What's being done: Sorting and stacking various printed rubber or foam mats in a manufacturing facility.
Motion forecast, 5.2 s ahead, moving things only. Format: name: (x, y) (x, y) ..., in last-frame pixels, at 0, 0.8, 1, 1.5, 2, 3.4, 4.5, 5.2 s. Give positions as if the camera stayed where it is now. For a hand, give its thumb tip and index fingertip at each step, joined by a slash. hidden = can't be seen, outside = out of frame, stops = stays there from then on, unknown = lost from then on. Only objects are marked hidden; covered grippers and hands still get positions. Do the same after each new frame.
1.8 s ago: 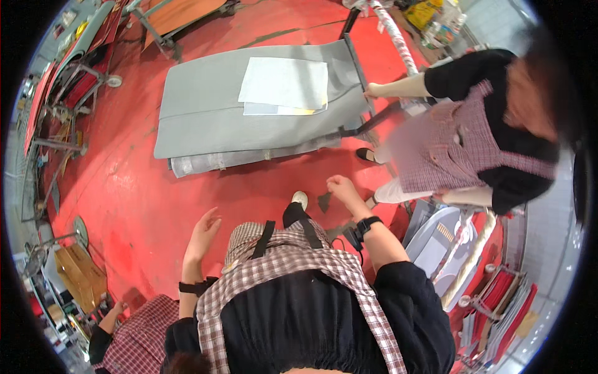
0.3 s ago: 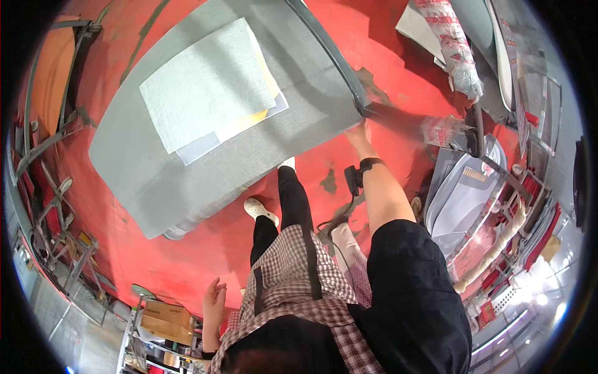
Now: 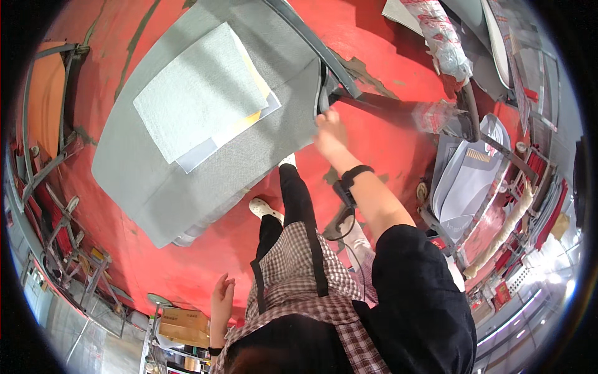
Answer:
bunch of large gray-backed mats: (224, 154) (215, 166) (207, 174) (147, 180) (157, 167) (131, 284) outside (165, 334)
bunch of small light gray and colorful mats: (203, 96) (203, 96) (203, 96) (203, 96) (203, 96) (203, 96) (143, 263) (172, 219)
left hand: (231, 286)/(227, 275) (231, 294)/(226, 283) (231, 295)/(226, 284) (231, 299)/(226, 289) (238, 300)/(232, 290) (246, 301)/(239, 292) (220, 353)/(205, 354) (241, 308)/(229, 305)
right hand: (322, 132)/(324, 119) (296, 132)/(294, 123) (281, 141)/(277, 132) (241, 151)/(243, 148) (256, 150)/(251, 141) (239, 143)/(234, 126) outside (203, 208)/(189, 190)

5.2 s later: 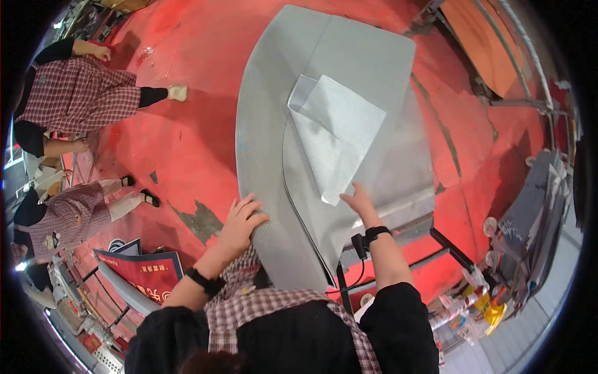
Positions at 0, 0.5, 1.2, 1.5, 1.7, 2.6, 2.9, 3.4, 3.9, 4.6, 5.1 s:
bunch of large gray-backed mats: (301, 150) (270, 160) (268, 171) (269, 162) (269, 149) (289, 176) (287, 177) (258, 187) (251, 196) (219, 211) (172, 230)
bunch of small light gray and colorful mats: (336, 134) (321, 135) (324, 138) (321, 139) (319, 149) (348, 314) (354, 333) (322, 352) (314, 349) (314, 343) (285, 358)
left hand: (254, 226)/(264, 217) (230, 224)/(227, 208) (214, 224)/(213, 211) (229, 230)/(227, 219) (220, 229)/(224, 215) (210, 285)/(213, 271) (200, 287)/(204, 275) (163, 289)/(170, 277) (168, 297)/(171, 283) (147, 314)/(149, 300) (124, 335)/(118, 317)
right hand: (341, 195)/(355, 181) (296, 181)/(315, 170) (333, 188)/(342, 190) (330, 186)/(335, 185) (343, 204)/(348, 201) (376, 336)/(377, 329) (377, 350)/(379, 342) (354, 364)/(354, 358) (345, 365)/(348, 357) (339, 364)/(343, 355) outside/(309, 372)

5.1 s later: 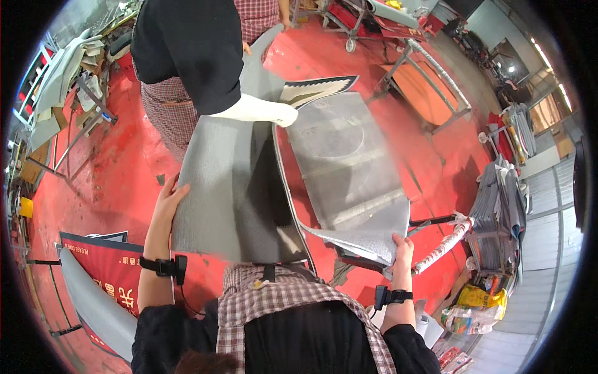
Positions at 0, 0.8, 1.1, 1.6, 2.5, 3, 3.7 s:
bunch of large gray-backed mats: (245, 159) (178, 133) stops
bunch of small light gray and colorful mats: (366, 238) (387, 229) (397, 230) (407, 210) (460, 223) (495, 310) (478, 328)
left hand: (190, 188)/(185, 174) (241, 246)/(217, 225) (305, 244)/(284, 219) (342, 238)/(327, 210) (289, 213)/(289, 194) (385, 232)/(385, 216) (459, 263)/(462, 252)
right hand: (396, 236)/(394, 233) (411, 220)/(407, 217) (418, 216)/(415, 212) (435, 176)/(430, 175) (497, 222)/(491, 224) (531, 324)/(530, 322) (496, 338)/(494, 338)

